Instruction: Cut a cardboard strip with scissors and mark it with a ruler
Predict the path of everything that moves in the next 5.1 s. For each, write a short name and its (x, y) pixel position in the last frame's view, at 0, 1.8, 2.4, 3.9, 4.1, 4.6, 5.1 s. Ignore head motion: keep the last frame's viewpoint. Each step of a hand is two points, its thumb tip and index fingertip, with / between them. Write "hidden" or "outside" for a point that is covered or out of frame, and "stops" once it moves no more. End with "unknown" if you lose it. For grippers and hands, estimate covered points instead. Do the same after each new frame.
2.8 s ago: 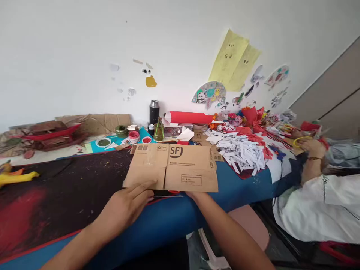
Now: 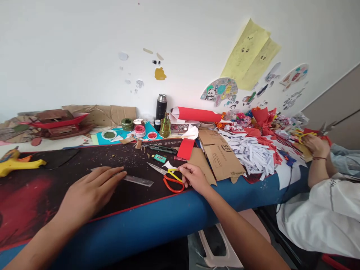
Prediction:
stained cardboard strip: (101, 115) hidden (118, 97) (36, 43) (94, 108) (96, 133) (116, 145)
right hand: (178, 167)/(178, 172) (152, 174)/(148, 179) (151, 174)/(148, 180) (152, 169)/(150, 175) (153, 160)/(151, 166) (151, 142)/(149, 146) (157, 144)/(155, 147)

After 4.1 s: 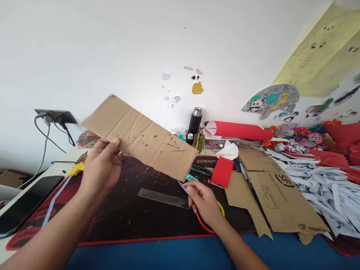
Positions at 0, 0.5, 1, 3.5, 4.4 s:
metal ruler: (164, 198) (164, 199) (164, 199) (148, 223) (144, 187)
stained cardboard strip: (141, 137) (151, 160) (158, 165) (146, 146) (166, 155)
left hand: (125, 140)/(114, 143) (133, 161)/(127, 162) (145, 164)/(148, 163) (118, 151)/(122, 148) (135, 163)/(142, 157)
right hand: (186, 184)/(182, 188) (185, 162)/(182, 165) (191, 165)/(187, 165) (162, 223)/(167, 221) (139, 182)/(150, 185)

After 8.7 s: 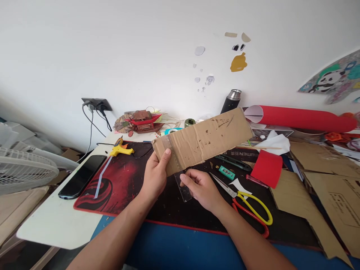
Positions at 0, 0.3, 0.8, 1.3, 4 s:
metal ruler: (176, 170) (176, 170) (176, 170) (176, 170) (207, 205)
stained cardboard strip: (201, 141) (202, 141) (202, 141) (202, 140) (163, 178)
left hand: (171, 148)/(170, 147) (171, 148)/(170, 146) (170, 148)/(170, 145) (170, 148)/(170, 146) (132, 163)/(131, 165)
right hand: (179, 173)/(183, 186) (179, 174)/(183, 187) (178, 174)/(182, 187) (178, 174)/(182, 187) (222, 195)/(223, 194)

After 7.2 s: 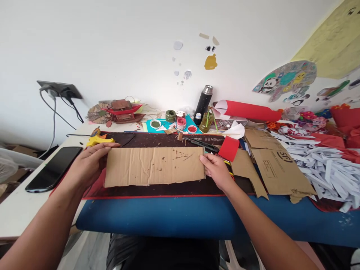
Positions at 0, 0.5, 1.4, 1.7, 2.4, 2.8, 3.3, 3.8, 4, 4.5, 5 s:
stained cardboard strip: (155, 166) (156, 184) (140, 114) (157, 118) (167, 122) (163, 120) (151, 113) (139, 107) (141, 108) (150, 112) (161, 115)
red and yellow handled scissors: (221, 163) (221, 163) (221, 163) (219, 167) (215, 168) (218, 177) (211, 165) (189, 134) (189, 138) (193, 144) (197, 145)
left hand: (115, 147)/(117, 146) (130, 169)/(136, 159) (142, 131)/(143, 128) (156, 129)/(155, 128) (167, 133)/(167, 133) (164, 132)/(165, 132) (154, 127)/(155, 126) (140, 118)/(140, 120) (142, 119)/(141, 121) (149, 123)/(147, 123) (160, 127)/(157, 127)
right hand: (198, 155)/(200, 163) (200, 157)/(203, 167) (202, 169)/(200, 172) (221, 164)/(218, 164) (219, 174)/(216, 166) (215, 178)/(212, 173) (207, 163)/(202, 163) (190, 129)/(180, 134) (188, 135)/(177, 139) (189, 141)/(175, 146) (183, 142)/(183, 152)

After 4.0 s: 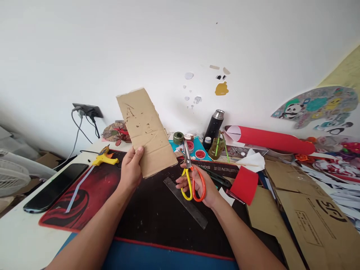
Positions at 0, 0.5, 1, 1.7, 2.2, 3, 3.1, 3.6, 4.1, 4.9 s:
stained cardboard strip: (146, 133) (154, 138) (165, 141) (166, 145) (165, 146) (165, 147) (165, 147) (164, 148) (163, 146) (163, 145)
red and yellow handled scissors: (191, 175) (191, 183) (194, 186) (195, 185) stops
left hand: (145, 146)/(146, 145) (151, 150)/(151, 147) (161, 156)/(160, 153) (164, 160)/(162, 156) (162, 159)/(160, 155) (163, 159)/(161, 156) (163, 159)/(161, 155) (163, 160)/(160, 157) stops
right hand: (192, 168)/(181, 168) (192, 175)/(178, 176) (186, 176)/(185, 185) (184, 177)/(180, 180) (181, 179)/(183, 183) (182, 179)/(183, 182) (182, 178)/(183, 182) (182, 178)/(185, 185) (183, 179)/(185, 185) (183, 179)/(189, 189)

